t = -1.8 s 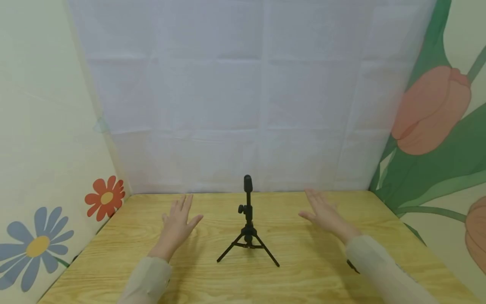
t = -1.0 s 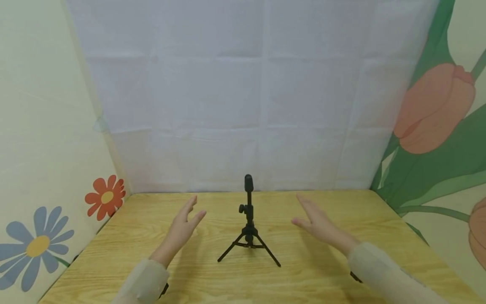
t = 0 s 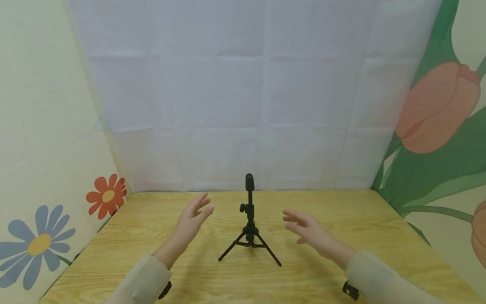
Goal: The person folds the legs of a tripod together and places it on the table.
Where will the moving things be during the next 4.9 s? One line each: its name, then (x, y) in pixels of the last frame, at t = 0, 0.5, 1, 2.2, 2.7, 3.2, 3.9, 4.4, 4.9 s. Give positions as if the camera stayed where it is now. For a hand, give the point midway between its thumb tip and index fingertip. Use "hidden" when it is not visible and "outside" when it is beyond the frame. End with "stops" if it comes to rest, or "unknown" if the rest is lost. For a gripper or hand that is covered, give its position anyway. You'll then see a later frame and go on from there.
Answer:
left hand: (201, 200) (209, 198) (216, 194) (236, 182) (240, 179) (246, 178) (246, 180) (246, 189) (245, 188)
right hand: (276, 216) (268, 223) (261, 228) (253, 238) (252, 242) (253, 244) stops

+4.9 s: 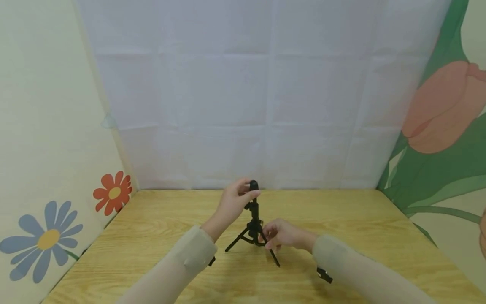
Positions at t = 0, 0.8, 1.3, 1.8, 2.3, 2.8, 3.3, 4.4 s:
left hand: (251, 186) (250, 189) (250, 189) (249, 191) (249, 192) (250, 194) (251, 195) (252, 199)
right hand: (255, 244) (253, 242) (252, 242) (250, 239) stops

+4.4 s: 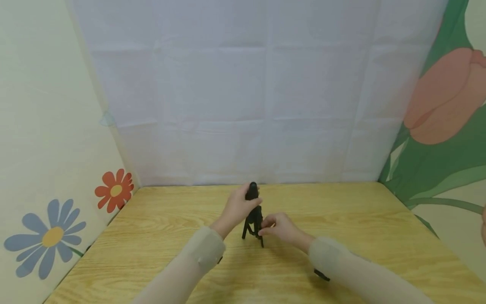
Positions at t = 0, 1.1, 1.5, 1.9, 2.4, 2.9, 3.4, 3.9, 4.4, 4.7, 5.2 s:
black mini tripod: (254, 213) (253, 213) (253, 212) (251, 213) (247, 216) stops
left hand: (252, 194) (251, 188) (249, 186) (245, 186) (240, 188) stops
right hand: (251, 231) (247, 226) (247, 225) (246, 226) (243, 231) (242, 232) (241, 236) (241, 236) (248, 234) stops

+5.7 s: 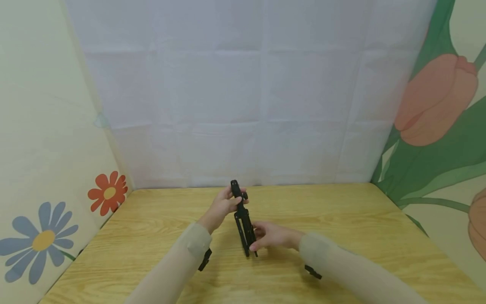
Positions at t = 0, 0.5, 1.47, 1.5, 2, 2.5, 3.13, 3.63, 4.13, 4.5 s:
right hand: (239, 237) (240, 239) (240, 237) (240, 237) (248, 237) (250, 236) (249, 233) (246, 233) (248, 238) (251, 237)

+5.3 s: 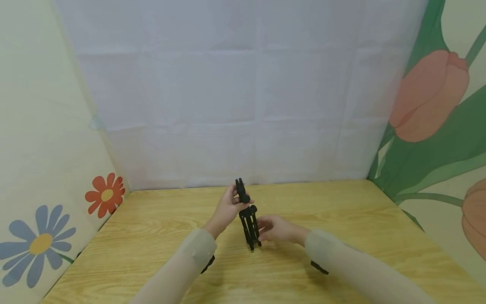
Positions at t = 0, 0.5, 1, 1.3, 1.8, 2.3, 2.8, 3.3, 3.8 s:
black mini tripod: (248, 214) (247, 215) (248, 216) (253, 216) (258, 218) (263, 221) (266, 223) (268, 224) hidden
left hand: (238, 193) (237, 193) (232, 199) (230, 200) (230, 208) (233, 220) (237, 225) (240, 228) unknown
right hand: (247, 232) (244, 232) (250, 231) (257, 228) (267, 225) (275, 223) (277, 223) (280, 224) unknown

